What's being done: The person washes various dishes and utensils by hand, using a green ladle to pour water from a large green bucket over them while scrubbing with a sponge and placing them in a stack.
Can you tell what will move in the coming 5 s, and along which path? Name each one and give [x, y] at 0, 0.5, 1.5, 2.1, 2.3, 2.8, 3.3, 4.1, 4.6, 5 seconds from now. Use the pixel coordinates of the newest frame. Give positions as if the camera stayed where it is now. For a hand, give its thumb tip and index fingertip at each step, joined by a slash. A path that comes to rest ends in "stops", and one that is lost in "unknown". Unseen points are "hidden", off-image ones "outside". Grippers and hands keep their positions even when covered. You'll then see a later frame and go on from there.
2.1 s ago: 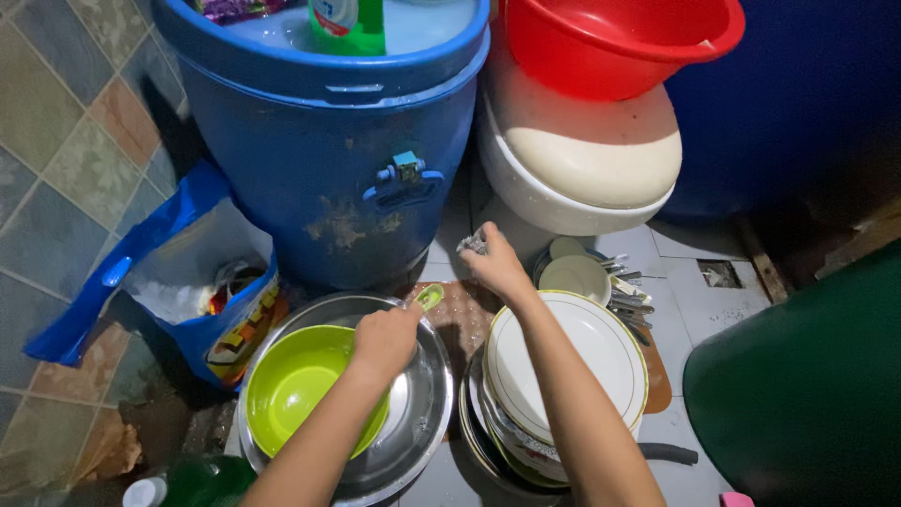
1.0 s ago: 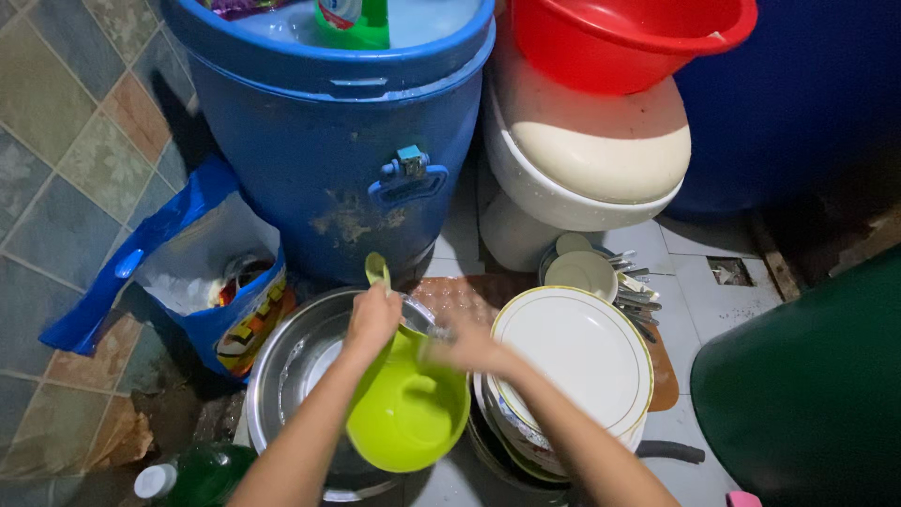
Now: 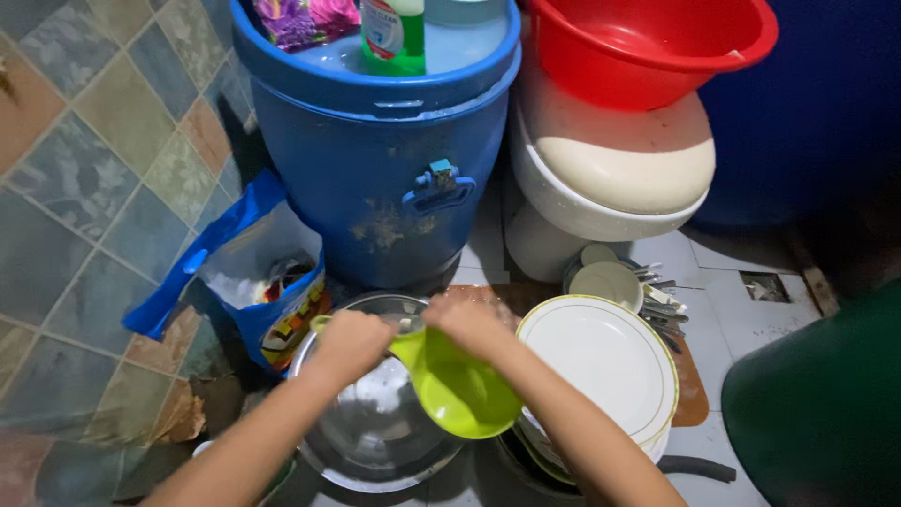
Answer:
green plastic ladle: [450, 377] [443, 376] [426, 324] [448, 327] [439, 344] [436, 326] [455, 346] [435, 340] [442, 340] [449, 336]
steel wool scrubber: hidden hidden [530, 278] [418, 326] [430, 367] hidden hidden [447, 368] [439, 332] [431, 338]
left hand: [388, 347]/[384, 339] [369, 347]/[367, 347] [386, 356]/[355, 337] [390, 364]/[374, 346] [373, 342]/[369, 343] [388, 350]/[372, 340] [409, 366]/[386, 350] [371, 338]/[370, 341] [385, 347]/[378, 345] [404, 359]/[381, 344]
right hand: [445, 327]/[430, 321] [448, 323]/[424, 314] [542, 253]/[528, 262] [420, 325]/[423, 314] [429, 369]/[432, 360] [457, 322]/[456, 319] [445, 329]/[436, 315] [454, 352]/[455, 346] [437, 345]/[434, 322] [453, 307]/[451, 299]

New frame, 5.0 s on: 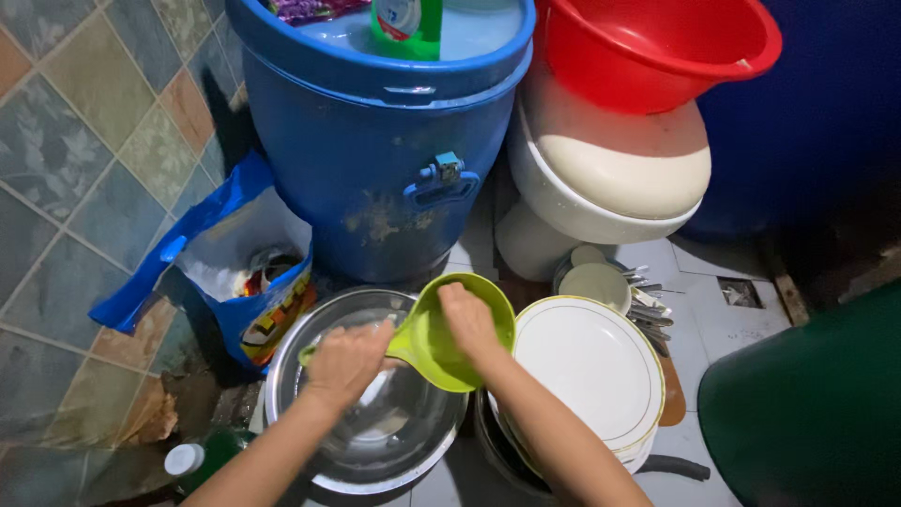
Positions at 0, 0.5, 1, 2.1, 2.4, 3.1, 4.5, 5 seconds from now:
green plastic ladle: [450, 335] [448, 330] [452, 313] [447, 321] [443, 323] [425, 314] [447, 314] [451, 318]
steel wool scrubber: [429, 336] [418, 342] [420, 329] [448, 322] [448, 319] [475, 283] hidden hidden
left hand: [404, 357]/[381, 342] [393, 353]/[375, 329] [397, 354]/[378, 329] [414, 360]/[379, 346] [418, 362]/[405, 359] [399, 355]/[394, 376] [413, 358]/[406, 368] [409, 356]/[402, 363]
right hand: [453, 305]/[451, 296] [437, 337]/[438, 336] [432, 318]/[429, 310] [446, 312]/[451, 304] [452, 337]/[447, 325] [480, 295]/[479, 279] [471, 318]/[474, 315] [425, 330]/[435, 317]

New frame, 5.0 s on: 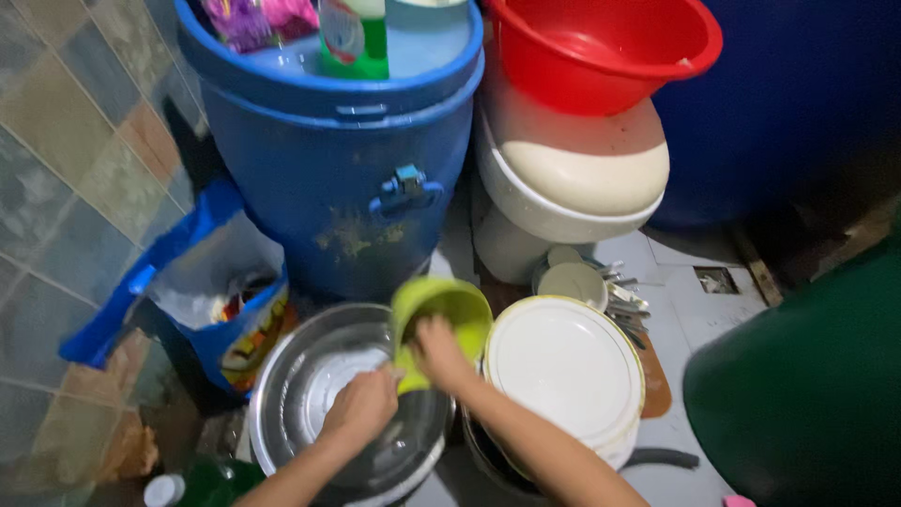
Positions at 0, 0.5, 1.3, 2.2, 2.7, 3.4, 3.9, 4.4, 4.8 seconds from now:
green plastic ladle: [434, 330] [414, 338] [427, 366] [428, 353] [394, 355] [393, 354] [389, 355] [394, 353] [394, 341]
left hand: [394, 371]/[388, 378] [392, 378]/[391, 408] [405, 395]/[388, 406] [404, 406]/[404, 387] [399, 409]/[393, 403] [391, 420]/[392, 400] [380, 416]/[384, 404] [393, 405]/[388, 395] [414, 386]/[401, 391]
right hand: [410, 344]/[419, 330] [430, 339]/[447, 333] [429, 312]/[425, 310] [453, 287]/[451, 299] [421, 329]/[415, 296] [418, 333]/[405, 305] [421, 322]/[404, 295] [419, 337]/[403, 319] [416, 345]/[393, 330]

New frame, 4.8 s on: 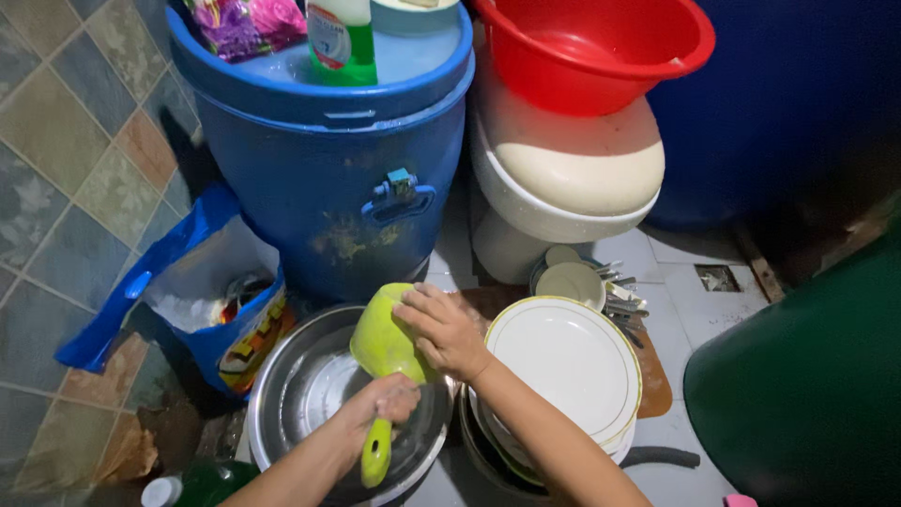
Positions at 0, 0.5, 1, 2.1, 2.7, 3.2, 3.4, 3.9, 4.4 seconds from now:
green plastic ladle: [390, 342] [394, 328] [418, 349] [366, 352] [383, 365] [367, 358] [355, 363] [348, 365] [355, 354]
steel wool scrubber: hidden hidden hidden [424, 315] [431, 317] [434, 315] [445, 313] [444, 318] [450, 319]
left hand: [411, 386]/[398, 391] [400, 380]/[379, 391] [398, 418]/[407, 394] [366, 399]/[351, 375] [324, 419]/[354, 392] [353, 370]/[357, 365] [347, 399]/[314, 378] [344, 383]/[351, 390] [329, 394]/[320, 388]
right hand: [411, 345]/[387, 331] [428, 308]/[419, 293] [443, 284]/[432, 290] [417, 322]/[411, 314] [429, 316]/[419, 314] [437, 298]/[426, 302] [442, 290]/[429, 296] [438, 297]/[428, 300] [447, 293]/[438, 304]

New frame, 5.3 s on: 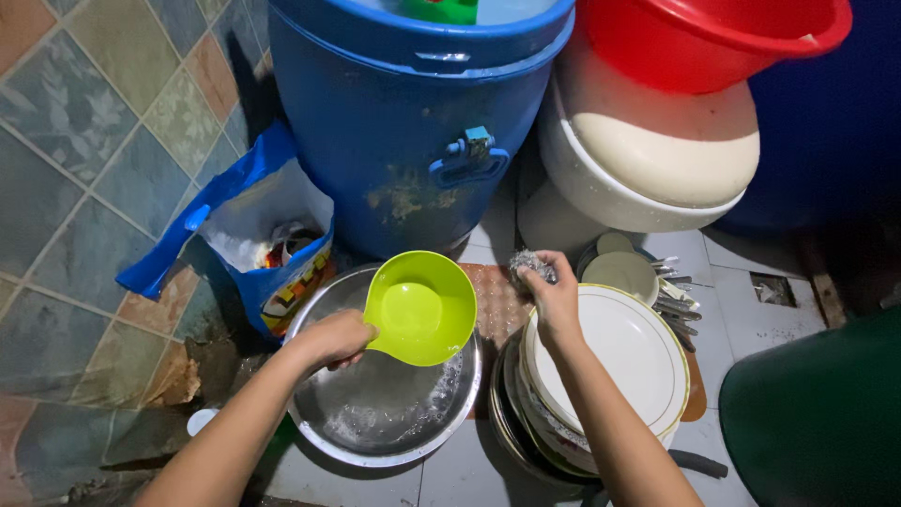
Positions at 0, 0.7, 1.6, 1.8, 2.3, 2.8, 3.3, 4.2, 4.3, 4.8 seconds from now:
green plastic ladle: [417, 310] [439, 305] [457, 320] [458, 308] [466, 327] [471, 327] [453, 327] [462, 319] [458, 318] [464, 326]
steel wool scrubber: [529, 268] [464, 290] hidden hidden hidden hidden hidden hidden hidden hidden
left hand: [374, 330]/[359, 354] [404, 332]/[398, 354] [416, 331]/[409, 332] [421, 342]/[415, 346] [423, 341]/[414, 340] [426, 346]/[417, 350] [413, 342]/[407, 345] [419, 336]/[412, 340] [419, 341]/[413, 343] [421, 344]/[412, 345]
right hand: [521, 271]/[530, 260] [466, 302]/[467, 290] [471, 318]/[472, 312] [466, 292]/[465, 287] [468, 312]/[470, 307] [440, 328]/[436, 318] [462, 333]/[466, 329] [476, 298]/[478, 296] [470, 302]/[473, 295] [460, 322]/[464, 305]

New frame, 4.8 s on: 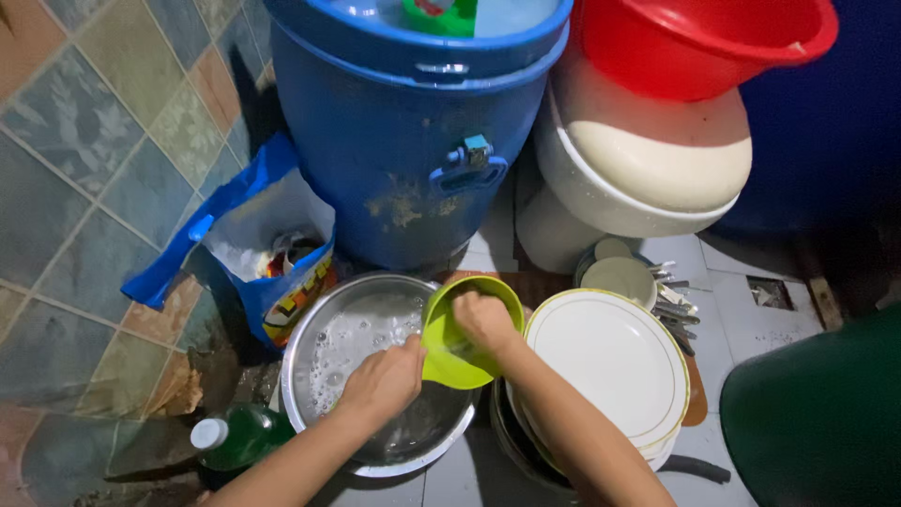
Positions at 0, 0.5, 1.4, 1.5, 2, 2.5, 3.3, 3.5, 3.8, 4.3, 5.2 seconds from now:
green plastic ladle: [463, 334] [468, 345] [455, 323] [452, 337] [457, 338] [450, 327] [455, 342] [465, 368] [456, 349] [411, 303] [410, 313]
steel wool scrubber: hidden hidden [425, 318] hidden hidden hidden hidden hidden hidden [469, 358] hidden
left hand: [420, 353]/[411, 354] [423, 357]/[415, 357] [405, 342]/[398, 344] [405, 344]/[398, 345] [414, 340]/[403, 342] [408, 342]/[401, 345] [407, 350]/[401, 353] [420, 363]/[412, 368] [417, 354]/[408, 354] [358, 338]/[359, 334] [365, 360]/[367, 340]
right hand: [457, 330]/[461, 313] [447, 335]/[446, 328] [429, 322]/[426, 314] [443, 360]/[440, 354] [432, 353]/[434, 355] [456, 318]/[458, 314] [439, 381]/[430, 371] [443, 370]/[434, 364] [465, 340]/[465, 338] [469, 370]/[460, 357] [415, 333]/[408, 311]

